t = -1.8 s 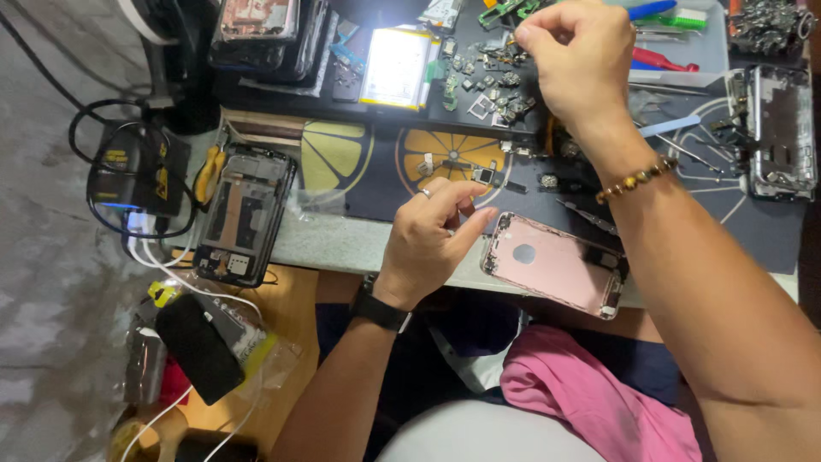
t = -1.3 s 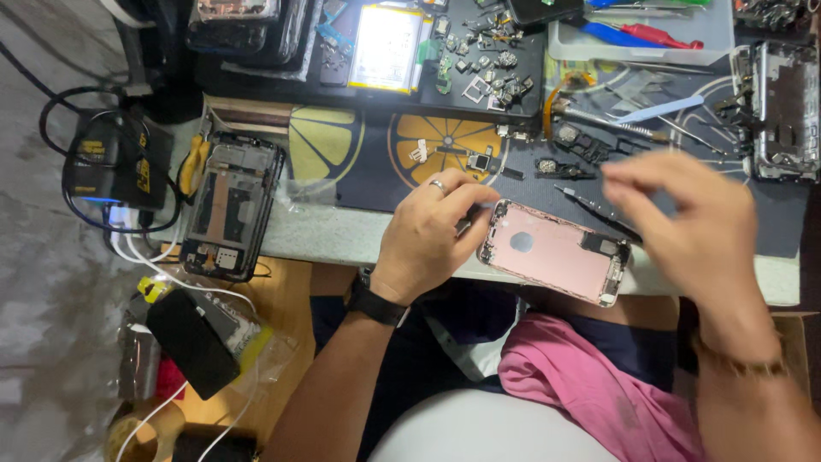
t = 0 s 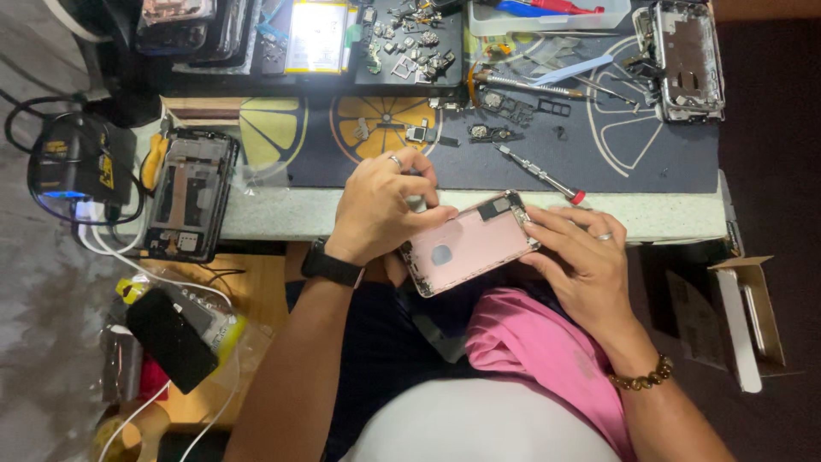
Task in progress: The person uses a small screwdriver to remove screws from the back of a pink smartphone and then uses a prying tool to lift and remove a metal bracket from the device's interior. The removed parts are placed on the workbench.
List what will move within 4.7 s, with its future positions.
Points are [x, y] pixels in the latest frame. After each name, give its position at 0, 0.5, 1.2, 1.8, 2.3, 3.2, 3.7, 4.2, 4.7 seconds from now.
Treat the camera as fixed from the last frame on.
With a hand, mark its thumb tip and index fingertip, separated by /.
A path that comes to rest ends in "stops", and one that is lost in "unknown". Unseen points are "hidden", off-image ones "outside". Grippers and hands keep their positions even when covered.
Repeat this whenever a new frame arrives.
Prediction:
pink smartphone housing: [470, 243] [457, 247] [447, 250] [462, 226] [463, 220] stops
small silver screwdriver with red cap: [540, 175] [540, 175] [540, 175] [540, 175] [545, 174] [563, 178] [517, 165] [531, 151] [525, 150]
left hand: [449, 215]/[427, 213] [451, 214]/[434, 208] [449, 214]/[431, 208] [436, 202]/[422, 207] [437, 200]/[420, 203] [450, 204]/[436, 148] [452, 200]/[436, 154] [457, 207]/[430, 141] [450, 202]/[446, 186]
right hand: [524, 259]/[530, 227] [504, 245]/[506, 218] [486, 213]/[476, 204] [499, 103]/[505, 97] [548, 184]/[558, 167] [548, 170]/[564, 154] [499, 160]/[516, 115] [505, 151]/[531, 101] [501, 147]/[523, 91]

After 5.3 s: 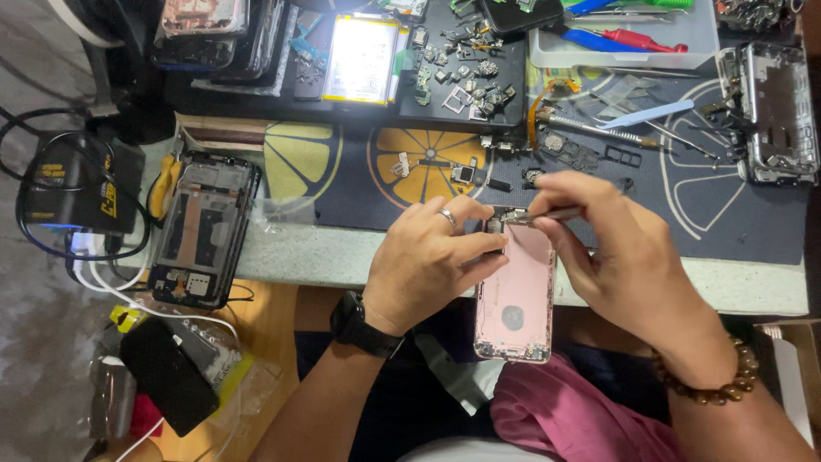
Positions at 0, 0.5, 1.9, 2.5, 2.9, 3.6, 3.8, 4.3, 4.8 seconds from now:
small silver screwdriver with red cap: [554, 214] [535, 217] hidden [548, 217] [552, 218] [570, 216] [581, 214] [572, 216] [527, 221]
left hand: [501, 263]/[498, 245] [500, 266]/[497, 246] [499, 235]/[496, 227] [483, 238]/[484, 215] [483, 232]/[488, 201] [494, 236]/[487, 229] [491, 237]/[481, 233] stops
right hand: [538, 222]/[548, 175] [534, 237]/[540, 209] [509, 222]/[538, 188] [526, 222]/[547, 187] [533, 229]/[562, 184] [552, 222]/[580, 194] [558, 217]/[586, 191] [553, 220]/[577, 195] [516, 210]/[533, 189]

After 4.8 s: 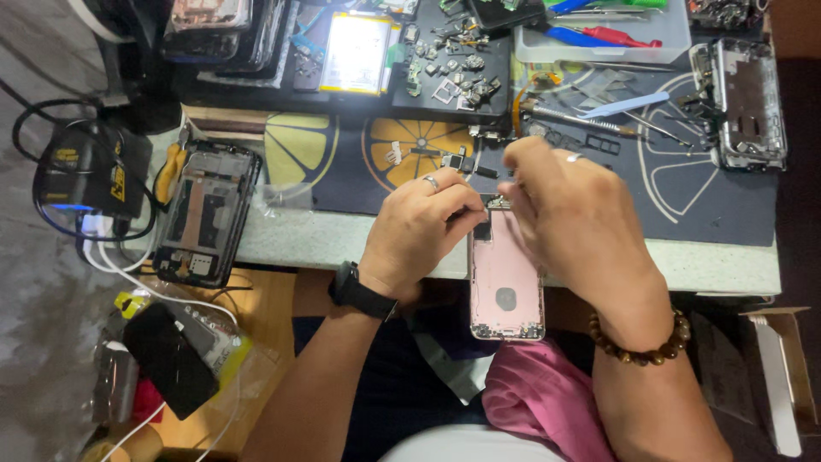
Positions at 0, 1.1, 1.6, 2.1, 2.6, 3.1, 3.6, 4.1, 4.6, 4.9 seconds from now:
small silver screwdriver with red cap: [513, 194] [538, 192] [529, 193] [521, 199] [545, 207] [523, 193] [523, 197] [531, 192] [539, 188] [546, 187]
left hand: [482, 214]/[472, 209] [479, 167]/[479, 162] [455, 163]/[457, 154] [495, 140]/[501, 131] [553, 139]/[557, 132] [492, 220]/[502, 186] [498, 216]/[512, 185] [506, 215]/[506, 191] [504, 225]/[499, 191] [505, 220]/[500, 196]
right hand: [504, 185]/[518, 164] [518, 197]/[543, 171] [513, 202]/[535, 171] [523, 207]/[525, 183] [524, 217]/[526, 191] [509, 205]/[527, 168] [523, 203]/[527, 164] [505, 215]/[516, 172] [531, 197]/[544, 160] [537, 194]/[553, 160]

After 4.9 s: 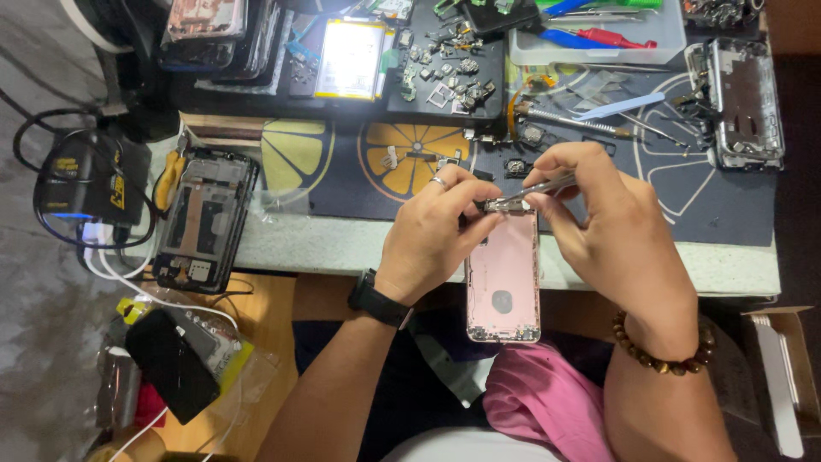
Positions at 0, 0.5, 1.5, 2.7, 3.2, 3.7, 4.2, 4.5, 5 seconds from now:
small silver screwdriver with red cap: [539, 189] [556, 185] [563, 189] [550, 191] [549, 190] [551, 184] [536, 186] [542, 184] [532, 192]
left hand: [499, 221]/[493, 197] [499, 218]/[482, 212] [538, 140]/[556, 119] [490, 232]/[475, 217] stops
right hand: [530, 195]/[545, 162] [537, 195]/[552, 162] [547, 200]/[566, 172] [535, 197]/[553, 174] [534, 197]/[550, 177] [521, 179]/[547, 153] [515, 198]/[534, 163] [518, 191]/[544, 157] [516, 204]/[530, 166]

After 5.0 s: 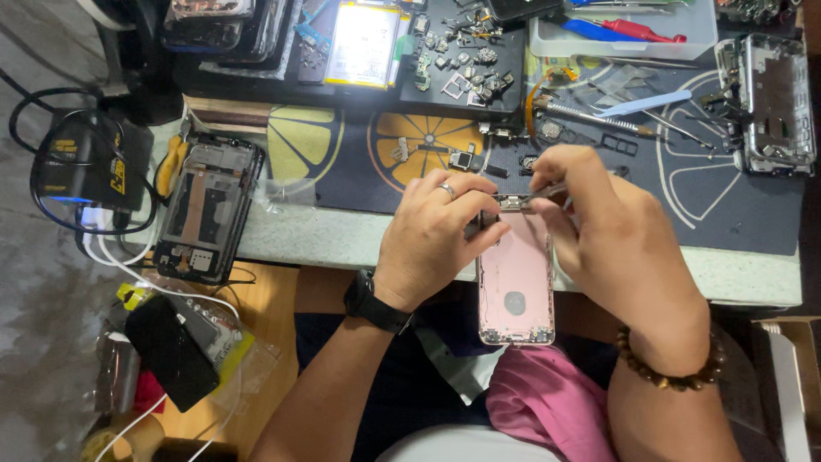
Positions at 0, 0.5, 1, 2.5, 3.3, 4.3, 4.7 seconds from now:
small silver screwdriver with red cap: [549, 191] [558, 188] [566, 187] [587, 189] [587, 183] [561, 173] [552, 177]
left hand: [504, 231]/[490, 215] [503, 231]/[491, 215] [501, 224]/[503, 203] [531, 135]/[527, 130] [507, 215]/[502, 191] stops
right hand: [531, 203]/[548, 164] [541, 195]/[557, 157] [551, 197]/[567, 163] [563, 198]/[591, 167] [563, 191]/[593, 161] [537, 180]/[569, 150] [530, 181]/[554, 157]

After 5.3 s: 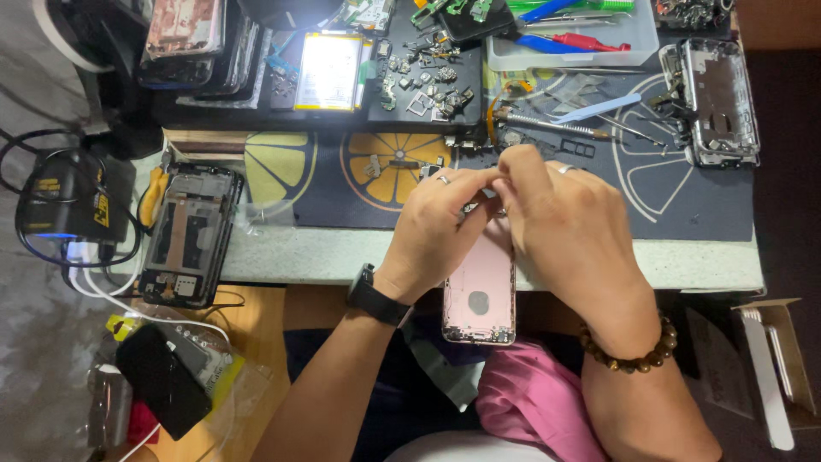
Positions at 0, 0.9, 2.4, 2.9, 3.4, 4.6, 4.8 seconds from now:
small silver screwdriver with red cap: hidden hidden [519, 185] [538, 187] [548, 189] [549, 189] [538, 189]
left hand: [492, 203]/[501, 177] [489, 224]/[482, 193] [471, 232]/[463, 207] [477, 217]/[476, 197] [474, 212]/[469, 212] [479, 179]/[484, 174] [461, 228]/[457, 194]
right hand: [496, 184]/[511, 171] [489, 201]/[496, 175] [498, 196]/[515, 157] [525, 198]/[535, 169] [530, 197]/[549, 171] [528, 199]/[549, 172] [513, 198]/[534, 173]

